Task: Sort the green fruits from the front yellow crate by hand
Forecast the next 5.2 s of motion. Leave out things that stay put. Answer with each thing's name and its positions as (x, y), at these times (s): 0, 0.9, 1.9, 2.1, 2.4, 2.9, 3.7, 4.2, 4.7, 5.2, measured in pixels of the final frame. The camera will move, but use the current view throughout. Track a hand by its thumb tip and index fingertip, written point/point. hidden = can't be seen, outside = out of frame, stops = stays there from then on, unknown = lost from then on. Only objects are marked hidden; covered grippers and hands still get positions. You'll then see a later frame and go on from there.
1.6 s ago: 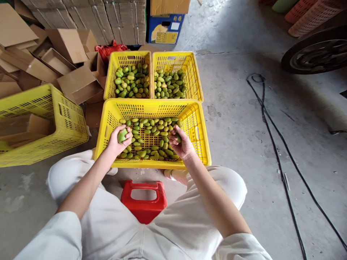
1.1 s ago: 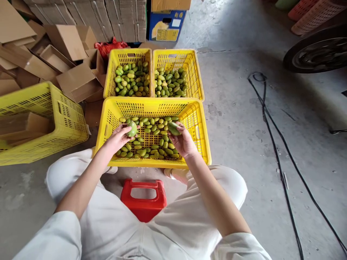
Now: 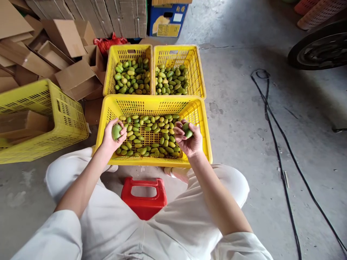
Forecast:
green mango: (116, 131) (120, 130) (126, 125) (130, 126) (122, 129) (128, 128) (127, 135) (135, 134) (135, 142) (130, 129)
green mango: (187, 131) (187, 133) (191, 128) (192, 122) (194, 131) (192, 124) (182, 135) (171, 132) (168, 140) (178, 132)
left hand: (118, 119)/(119, 125) (126, 122)/(122, 123) (124, 116)/(126, 119) (129, 118)/(129, 119) (131, 124)/(126, 124) (129, 125)/(127, 121) (136, 129)/(131, 129) (134, 129)/(138, 127) (143, 134)/(139, 137) (133, 125)/(133, 123)
right hand: (188, 123)/(187, 123) (184, 124)/(189, 124) (197, 119)/(192, 120) (198, 120)/(197, 119) (194, 121)/(197, 123) (195, 121)/(196, 117) (179, 128)/(176, 124) (175, 127)/(174, 128) (164, 140)/(168, 133) (181, 125)/(178, 125)

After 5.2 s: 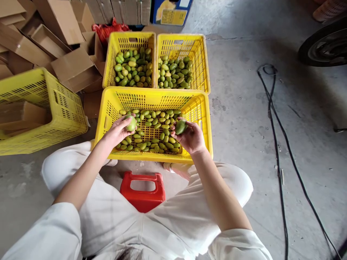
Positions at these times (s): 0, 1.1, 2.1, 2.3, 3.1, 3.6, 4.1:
green mango: (130, 123) (136, 139) (137, 129) (133, 127) (131, 137) (126, 139) (127, 98)
green mango: (181, 127) (171, 139) (173, 132) (173, 128) (175, 138) hidden hidden
left hand: (134, 119)/(134, 116) (146, 130)/(141, 135) (137, 122)/(140, 123) (137, 123)/(135, 121) (133, 129)/(136, 130) (129, 131)/(129, 132) (123, 88)/(124, 89)
right hand: (184, 120)/(181, 120) (165, 131)/(167, 133) (177, 122)/(173, 124) (177, 125)/(176, 121) (172, 129)/(176, 132) (185, 105)/(180, 107) (171, 146)/(174, 143)

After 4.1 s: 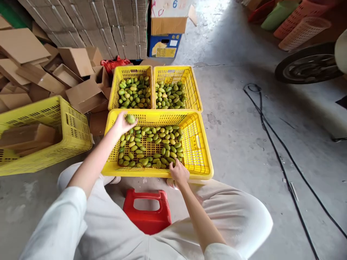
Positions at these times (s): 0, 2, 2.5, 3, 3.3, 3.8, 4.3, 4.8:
yellow-green mango: hidden hidden hidden (139, 152) (146, 144) (137, 150) (144, 139) (142, 138)
small green mango: hidden hidden hidden (169, 154) (171, 141) (174, 148) (170, 141) (168, 138)
right hand: (172, 162)/(175, 158) (162, 155)/(166, 156) (165, 162)/(166, 160) (165, 157)/(165, 155) (170, 140)/(168, 141) (171, 138)/(169, 146) (164, 141)/(164, 142) (167, 135)/(167, 134)

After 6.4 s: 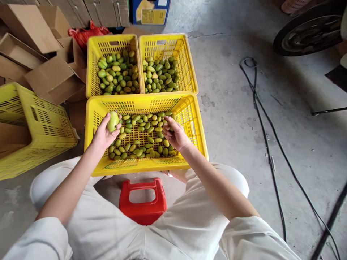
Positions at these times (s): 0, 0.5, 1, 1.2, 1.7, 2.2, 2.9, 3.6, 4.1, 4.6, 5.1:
yellow-green mango: (113, 121) (114, 120) (113, 128) (114, 124) (114, 131) (113, 129) (121, 124) (125, 127) (123, 135) (126, 134) (125, 125)
small green mango: (170, 129) (170, 124) (175, 132) (174, 130) (172, 129) (170, 126) (170, 119) (162, 124) (166, 128) (162, 133) (163, 123)
left hand: (112, 111)/(114, 114) (111, 112)/(115, 108) (116, 117)/(114, 119) (116, 116)/(117, 116) (124, 121)/(117, 120) (122, 120)/(118, 120) (121, 117)/(121, 117) (126, 123)/(125, 121) (131, 127)/(131, 128) (135, 137)/(132, 134) (124, 120)/(128, 120)
right hand: (166, 117)/(167, 121) (169, 115)/(172, 117) (169, 120)/(172, 123) (169, 119)/(169, 120) (165, 125)/(168, 121) (166, 121)/(169, 113) (169, 118)/(173, 113) (162, 124)/(160, 115) (159, 127)/(161, 126) (155, 134)/(158, 129) (164, 119)/(163, 117)

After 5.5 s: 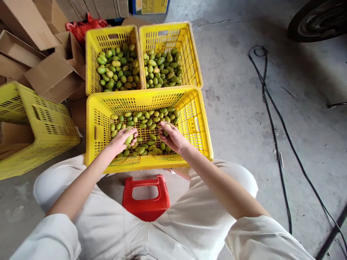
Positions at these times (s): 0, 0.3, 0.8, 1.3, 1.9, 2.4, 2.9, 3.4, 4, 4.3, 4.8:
yellow-green mango: (129, 137) (130, 128) (127, 134) (128, 131) (130, 127) (129, 135) (130, 135) (133, 135) (130, 137) (134, 135) (132, 137)
small green mango: (165, 131) (164, 122) (165, 136) (167, 130) (163, 126) (169, 132) (167, 129) (166, 132) (168, 135) (163, 129) (165, 134)
left hand: (140, 130)/(135, 132) (129, 121)/(130, 121) (138, 129)/(132, 128) (133, 125)/(126, 123) (126, 119)/(131, 120) (136, 124)/(134, 131) (137, 127)/(132, 128) (134, 124)/(136, 129) (136, 125)/(134, 132) (133, 128)/(137, 127) (138, 128)/(138, 131)
right hand: (159, 122)/(162, 125) (167, 115)/(164, 115) (156, 125)/(162, 131) (160, 123)/(164, 123) (163, 117)/(161, 120) (162, 118)/(165, 127) (161, 122)/(165, 123) (162, 119)/(161, 125) (158, 122)/(167, 129) (163, 124)/(163, 121) (158, 124)/(162, 127)

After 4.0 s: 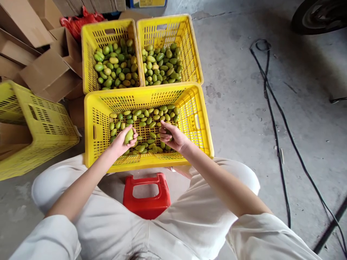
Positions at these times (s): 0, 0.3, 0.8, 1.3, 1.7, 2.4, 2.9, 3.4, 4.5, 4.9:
yellow-green mango: (128, 136) (133, 134) (131, 136) (130, 134) (126, 133) (128, 135) (129, 128) (136, 135) (129, 127) (131, 138)
small green mango: (168, 134) (162, 128) (165, 133) (163, 123) (168, 130) (164, 131) (162, 125) (164, 130) (163, 123) (161, 135)
left hand: (135, 124)/(133, 131) (132, 126)/(136, 126) (137, 126)/(137, 130) (135, 126)/(132, 127) (130, 123)/(132, 126) (140, 131)/(133, 133) (131, 122)/(130, 122) (140, 130)/(138, 131) (130, 120)/(130, 121) (143, 131)/(137, 136)
right hand: (157, 120)/(166, 127) (162, 122)/(162, 119) (157, 122)/(162, 126) (162, 119)/(163, 117) (160, 117)/(165, 125) (155, 122)/(161, 129) (162, 121)/(161, 114) (155, 120)/(159, 128) (162, 113)/(161, 117) (152, 127)/(159, 131)

